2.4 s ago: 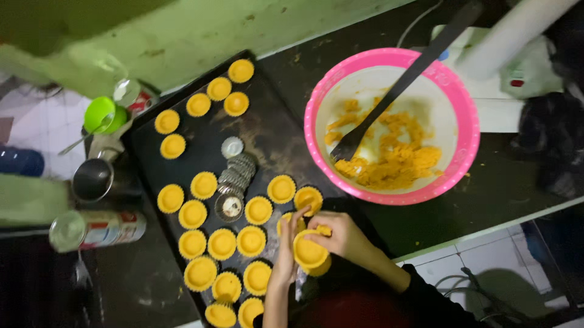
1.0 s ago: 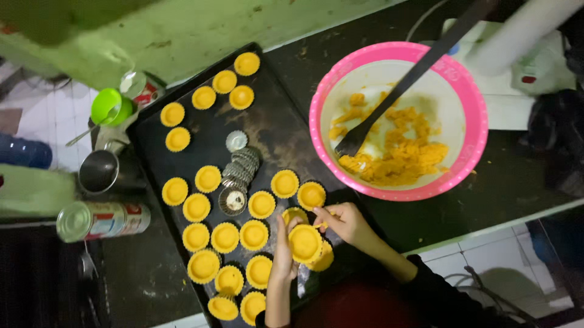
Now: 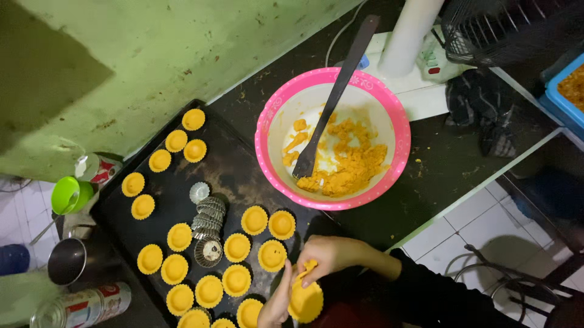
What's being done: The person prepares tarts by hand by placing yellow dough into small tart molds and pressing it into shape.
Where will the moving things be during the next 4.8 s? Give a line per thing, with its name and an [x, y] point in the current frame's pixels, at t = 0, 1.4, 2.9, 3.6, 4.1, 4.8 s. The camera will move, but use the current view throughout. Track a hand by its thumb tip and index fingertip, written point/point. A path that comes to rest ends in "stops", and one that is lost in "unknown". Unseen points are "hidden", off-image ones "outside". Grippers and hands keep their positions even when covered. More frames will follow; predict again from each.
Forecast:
dough-lined fluted tart mold: [306, 300] [274, 273] [297, 274] [301, 252] stops
fluted metal tart mold: [209, 252] [209, 252] [209, 252] [204, 255] [212, 269] [256, 284]
lump of yellow dough: hidden hidden hidden hidden [349, 170] [337, 182]
small scrap of yellow dough: [309, 267] [290, 249] [292, 239] [337, 180] hidden hidden
left hand: [285, 260]/[309, 263] [257, 259]/[262, 270] [290, 264]/[292, 259] [207, 263]/[191, 262] [202, 280]/[194, 281] [249, 277]/[243, 274]
right hand: [302, 287]/[305, 279] [277, 258]/[280, 256] [281, 247]/[271, 236] [333, 187]/[327, 182] [347, 175]/[339, 173] [343, 193]/[333, 181]

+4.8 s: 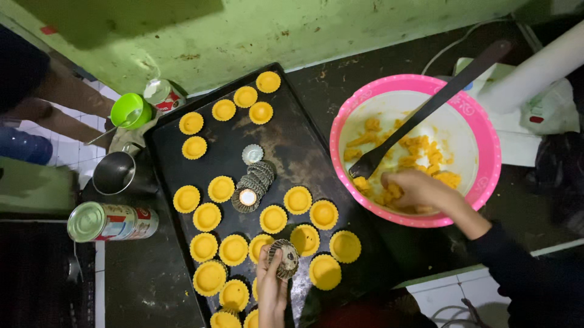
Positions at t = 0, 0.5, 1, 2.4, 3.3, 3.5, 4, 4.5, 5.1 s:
fluted metal tart mold: [283, 259] [291, 254] [297, 235] [293, 242] [295, 240] [296, 245] [298, 245] [293, 246] [300, 247]
lump of yellow dough: [394, 191] [425, 176] [302, 220] [290, 239] [294, 240] [294, 244] [296, 244] [292, 245] [298, 246]
left hand: [280, 250]/[274, 245] [284, 250]/[288, 237] [279, 234]/[286, 221] [291, 240]/[278, 230] [287, 238]/[281, 228] [281, 243]/[284, 234] [284, 242]/[285, 234] [280, 242]/[281, 237] [285, 243]/[290, 235]
right hand: [396, 204]/[390, 189] [420, 189]/[407, 168] [297, 230]/[287, 213] [294, 233]/[307, 244] [295, 231]/[301, 233] [290, 240]/[291, 229] [292, 237]/[294, 229] [292, 235]/[298, 234] [293, 238]/[301, 236]

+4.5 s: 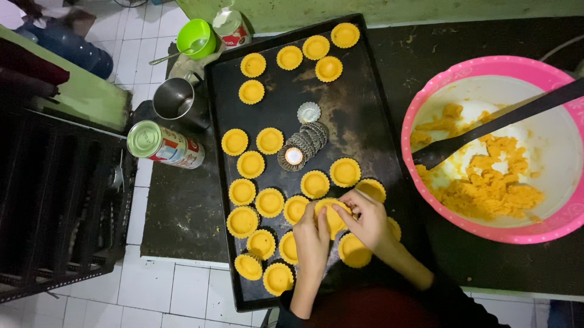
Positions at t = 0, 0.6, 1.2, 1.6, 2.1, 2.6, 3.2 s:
lump of yellow dough: [332, 216] [339, 219] [337, 218] [340, 220] [341, 221] [341, 224] [333, 224]
left hand: [321, 209]/[322, 205] [327, 212]/[332, 205] [325, 210]/[330, 204] [327, 214]/[333, 205] [331, 220]/[324, 194] [328, 218]/[321, 193] [330, 211]/[334, 216]
right hand: [335, 206]/[340, 207] [335, 209]/[343, 210] [335, 208]/[337, 202] [336, 210]/[343, 208] [339, 208]/[346, 208] [341, 212]/[340, 203] [335, 232]/[332, 198]

